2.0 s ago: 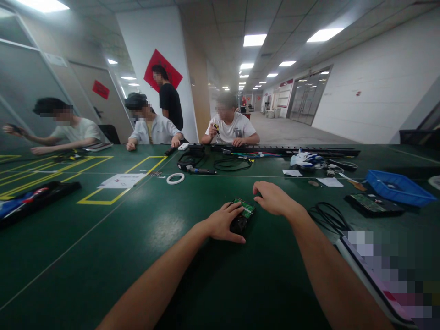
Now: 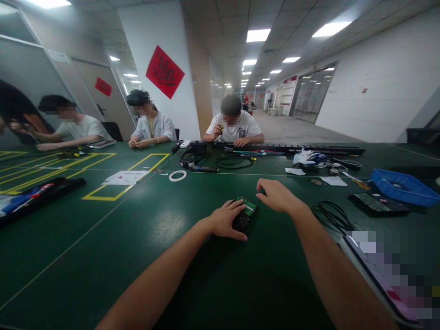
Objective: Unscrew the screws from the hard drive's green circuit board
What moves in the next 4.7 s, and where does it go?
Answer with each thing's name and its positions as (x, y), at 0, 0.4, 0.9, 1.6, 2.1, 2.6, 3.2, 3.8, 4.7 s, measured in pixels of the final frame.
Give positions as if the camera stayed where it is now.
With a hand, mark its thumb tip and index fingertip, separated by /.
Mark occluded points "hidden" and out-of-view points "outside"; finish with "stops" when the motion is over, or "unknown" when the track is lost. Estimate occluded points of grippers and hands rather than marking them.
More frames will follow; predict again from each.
right hand: (260, 194)/(259, 192) (257, 194)/(259, 188) (256, 192)/(256, 188) (258, 194)/(256, 186) (253, 187)/(254, 185) (256, 182)/(251, 186) (260, 182)/(253, 185) (261, 180)/(255, 181) (263, 181)/(258, 185)

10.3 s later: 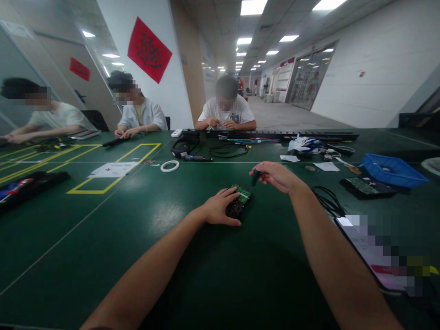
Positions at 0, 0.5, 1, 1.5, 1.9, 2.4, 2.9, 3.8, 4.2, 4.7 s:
right hand: (256, 168)/(254, 170) (256, 172)/(251, 172) (256, 170)/(252, 173) (254, 170)/(250, 173) (254, 170)/(248, 171) (255, 170)/(250, 169) (255, 171)/(252, 171) (255, 170)/(251, 172) (254, 170)/(249, 174) (251, 171)/(246, 173)

